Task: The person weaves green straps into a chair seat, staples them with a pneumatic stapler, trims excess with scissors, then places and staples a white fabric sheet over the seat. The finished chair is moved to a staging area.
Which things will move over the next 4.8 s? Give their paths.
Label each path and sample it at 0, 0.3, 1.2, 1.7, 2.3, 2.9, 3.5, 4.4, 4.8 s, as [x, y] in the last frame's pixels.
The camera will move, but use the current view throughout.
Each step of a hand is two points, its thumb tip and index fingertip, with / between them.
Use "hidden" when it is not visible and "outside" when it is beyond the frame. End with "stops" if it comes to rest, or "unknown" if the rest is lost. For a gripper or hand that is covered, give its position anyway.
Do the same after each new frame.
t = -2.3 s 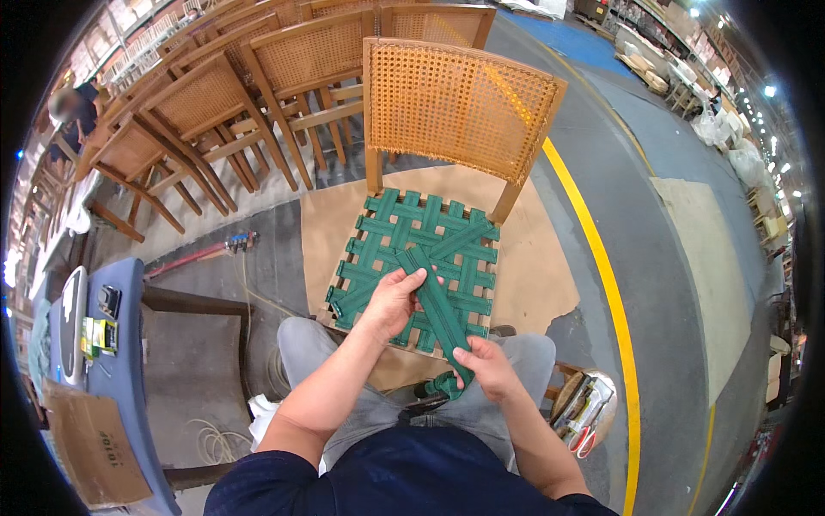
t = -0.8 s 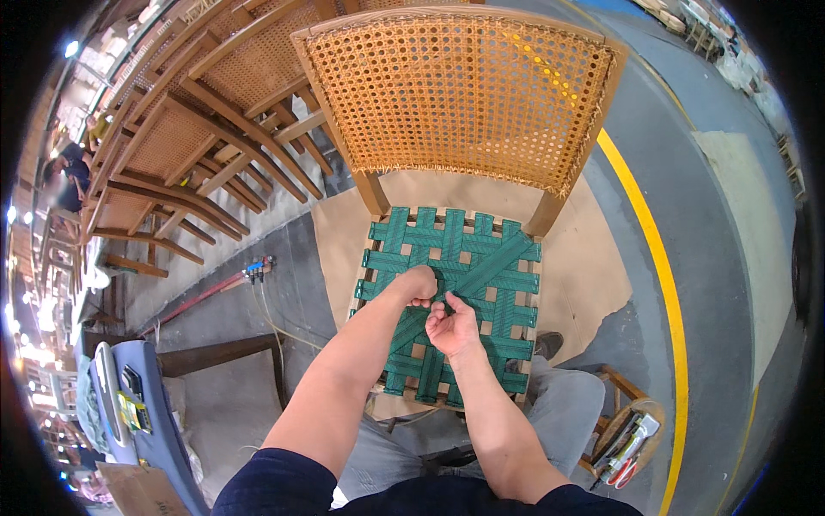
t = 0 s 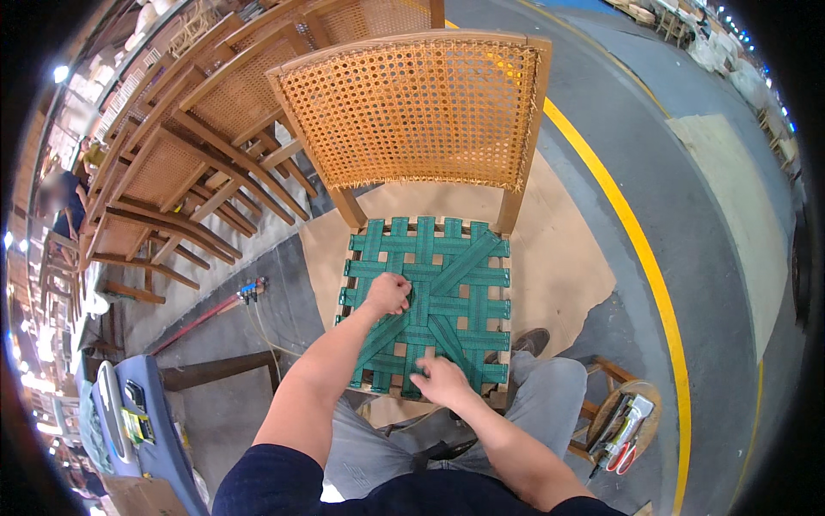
long green webbing strap: [438, 335] [433, 330] [377, 327] [391, 325] [401, 300] [410, 293] [427, 326] [420, 313] [424, 303]
grey pneumatic stapler: [623, 426] [623, 426] [623, 426] [623, 426] hidden hidden hidden [620, 338] [373, 232]
left hand: [407, 289]/[407, 293] [343, 221]/[350, 229] [375, 319]/[381, 327] [385, 322]/[378, 313] [343, 266]/[344, 265] [371, 258]/[364, 243] [364, 256]/[357, 241] [373, 259]/[361, 243] [378, 257]/[366, 241]
right hand: [411, 379]/[420, 361] [480, 411]/[485, 393] [389, 331]/[387, 322] [395, 313]/[394, 307] [373, 249]/[378, 249] [368, 233]/[371, 230] [613, 312]/[612, 308] [630, 337]/[647, 316] [362, 228]/[375, 226]

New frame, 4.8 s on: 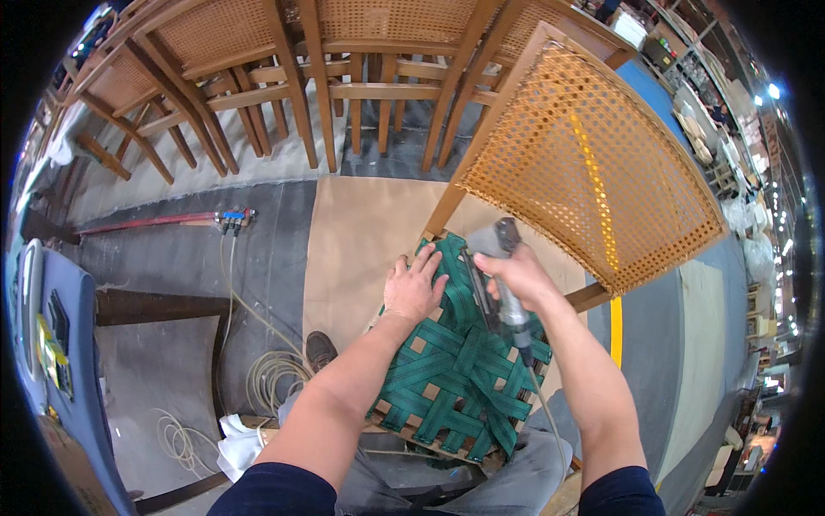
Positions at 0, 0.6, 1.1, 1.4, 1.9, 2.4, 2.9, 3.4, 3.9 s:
wooden chair with cane back and green webbed seat: [496, 277] [496, 277] [496, 277] [496, 277] [496, 277] [496, 277] [496, 277] [479, 263] [494, 261]
long green webbing strap: [477, 351] [472, 353] [471, 350] [472, 352] [475, 349] [469, 347] [492, 366] stops
grey pneumatic stapler: [500, 273] [472, 263] [468, 264] [465, 267] [468, 263] [506, 293] [627, 512] [582, 490] [575, 494]
left hand: [444, 278]/[437, 253] [443, 279]/[439, 254] [436, 285]/[439, 270] [437, 285]/[437, 276] [437, 281]/[438, 271] [433, 282]/[434, 273] [440, 279]/[439, 273] [455, 434]/[445, 434] [477, 424]/[477, 426]
right hand: [474, 254]/[479, 255] [450, 244]/[457, 248] [444, 246]/[453, 257] [439, 251]/[450, 262] [445, 250]/[453, 259] [490, 279]/[495, 282] [637, 490]/[630, 493] [604, 471]/[593, 471] [606, 454]/[616, 448]

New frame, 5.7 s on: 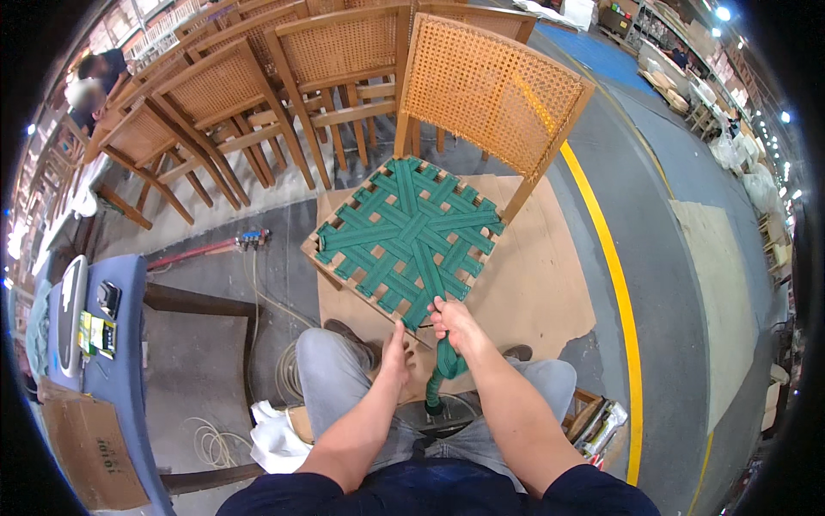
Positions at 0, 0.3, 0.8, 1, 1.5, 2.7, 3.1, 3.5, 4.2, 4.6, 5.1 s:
wooden chair with cane back and green webbed seat: [438, 193] [442, 191] [437, 173] [442, 176] [437, 181] [442, 170] stops
long green webbing strap: [438, 294] [440, 292] [436, 283] [441, 287] [438, 297] [448, 315] [419, 302] [433, 304] [442, 293] stops
grey pneumatic stapler: [602, 426] [602, 426] [602, 426] [602, 426] [602, 426] [602, 426] [602, 426] [607, 429] [476, 293] [463, 291] [456, 300]
left hand: [401, 326]/[410, 337] [394, 291]/[400, 298] [398, 256]/[400, 265] [401, 259]/[403, 267] [395, 262]/[403, 267] [430, 323]/[417, 327] [428, 311]/[406, 317] [435, 315]/[419, 322] [434, 322]/[435, 317] [436, 320]/[437, 319] [438, 322]/[439, 323]
right hand: [436, 296]/[431, 309] [442, 301]/[437, 317] [437, 306]/[430, 322] [441, 318]/[434, 334] [438, 328]/[432, 345] [427, 328]/[420, 327] [578, 367]/[579, 363] [602, 427]/[618, 413] [462, 282]/[468, 288] [445, 282]/[454, 289] [437, 288]/[447, 296]

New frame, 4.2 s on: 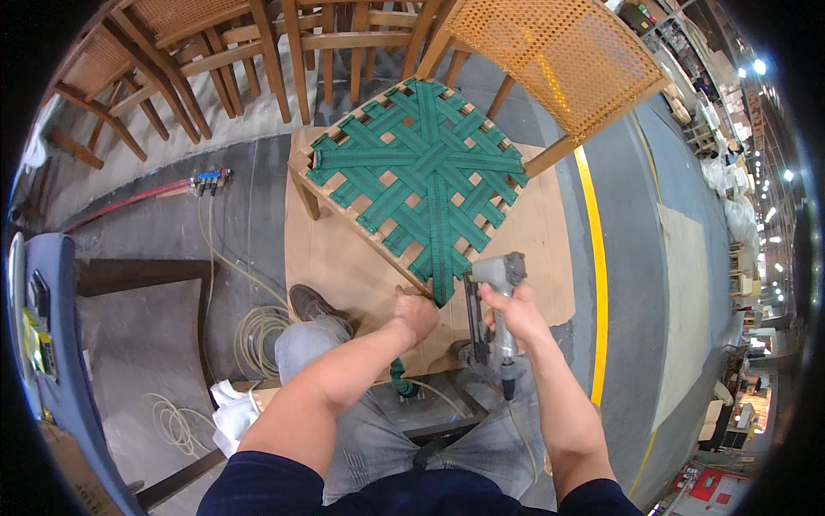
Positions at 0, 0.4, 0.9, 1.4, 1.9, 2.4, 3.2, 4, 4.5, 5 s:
long green webbing strap: [442, 284] [448, 285] [448, 279] [415, 310] [415, 299] [422, 300] [390, 289] [347, 293] [390, 289] [393, 292]
grey pneumatic stapler: [496, 303] [476, 294] [465, 302] [517, 322] [484, 298] [473, 297] [591, 352] [578, 437] stops
red-handled scissors: [571, 465] [571, 465] [571, 465] [571, 465] [571, 465] [571, 465] [571, 465] [571, 465] [571, 465] [546, 416]
left hand: [426, 313]/[425, 305] [429, 312]/[427, 308] [431, 314]/[429, 313] [442, 281]/[443, 293] [447, 230]/[450, 245] [443, 224]/[448, 241] [433, 239]/[432, 244] [426, 292]/[428, 294] [434, 277]/[438, 277] [423, 251]/[429, 251]
right hand: [481, 287]/[483, 291] [458, 280]/[464, 287] [446, 287]/[455, 295] [498, 306]/[501, 306] [465, 288]/[469, 293] [454, 285]/[459, 292] [583, 337]/[582, 339] [581, 422]/[573, 426] [554, 460]/[573, 449] [583, 431]/[600, 418]

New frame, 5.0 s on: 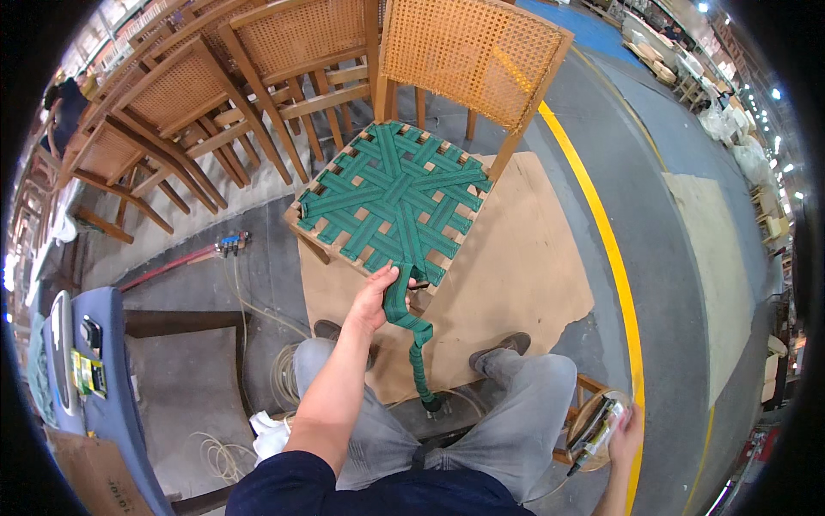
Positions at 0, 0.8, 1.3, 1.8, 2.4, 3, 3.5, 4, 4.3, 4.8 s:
wooden chair with cane back and green webbed seat: [415, 157] [415, 157] [415, 157] [415, 157] [415, 157] [415, 157] [426, 226] [426, 236] [413, 240] [413, 240]
long green webbing strap: [405, 317] [414, 331] [399, 320] [413, 345] [399, 398] stops
red-handled scissors: [556, 411] [454, 296] [458, 294] [468, 308] [624, 451] [599, 451] [605, 451] hidden hidden hidden
white fabric sheet: [269, 436] [269, 436] [269, 436] [269, 436] [269, 436] [269, 436] [269, 436] [269, 436] [269, 436] [283, 467]
left hand: [393, 268]/[401, 268] [420, 282]/[430, 290] [382, 265]/[392, 266] [424, 310]/[435, 316] [421, 325]/[411, 319] [348, 247]/[364, 251] [453, 350]/[464, 352] [442, 407]/[454, 402] [312, 452]/[325, 454] [298, 462]/[289, 458]
right hand: [606, 419]/[624, 402] [460, 307]/[454, 288] [456, 305]/[461, 284] [463, 323]/[469, 303] [617, 434]/[631, 436] [612, 416]/[626, 406] [517, 304]/[524, 305] [509, 299]/[525, 283] [458, 326]/[461, 297] [511, 342]/[519, 321]

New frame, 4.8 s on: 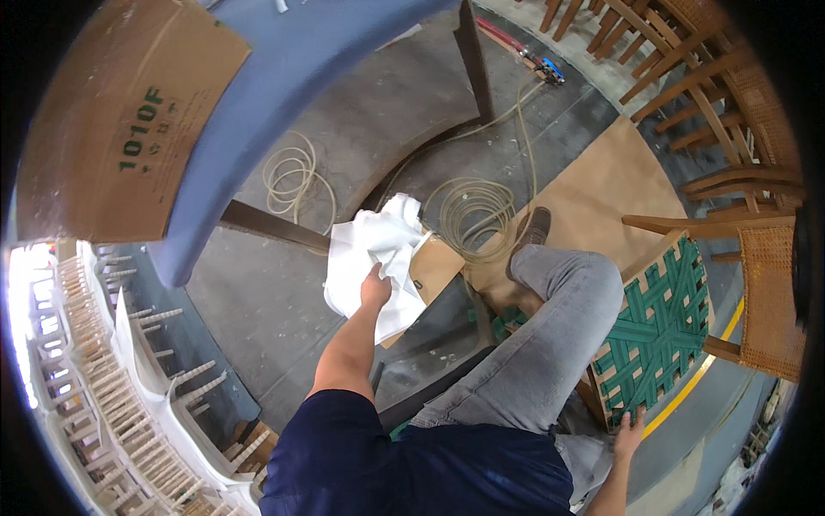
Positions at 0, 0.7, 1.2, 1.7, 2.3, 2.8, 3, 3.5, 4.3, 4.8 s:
white fabric sheet: [376, 268] [375, 263] [377, 271] [376, 276] [384, 295] [400, 297] [400, 295] [400, 294] [409, 286] [448, 258]
left hand: [388, 274]/[379, 259] [400, 297]/[390, 298] [387, 297]/[375, 301] [368, 280]/[371, 290] [399, 315]/[392, 311] [410, 300]/[397, 288] [444, 304]/[447, 314] [438, 303]/[436, 294] [449, 294]/[448, 278] [448, 282]/[454, 285]
right hand: [626, 409]/[637, 403] [607, 406]/[616, 398] [616, 372]/[623, 361] [602, 353]/[606, 342] [510, 312]/[514, 287] [444, 320]/[456, 307] [443, 323]/[450, 305] [448, 313]/[450, 310] [459, 312]/[443, 293] [458, 288]/[459, 287]

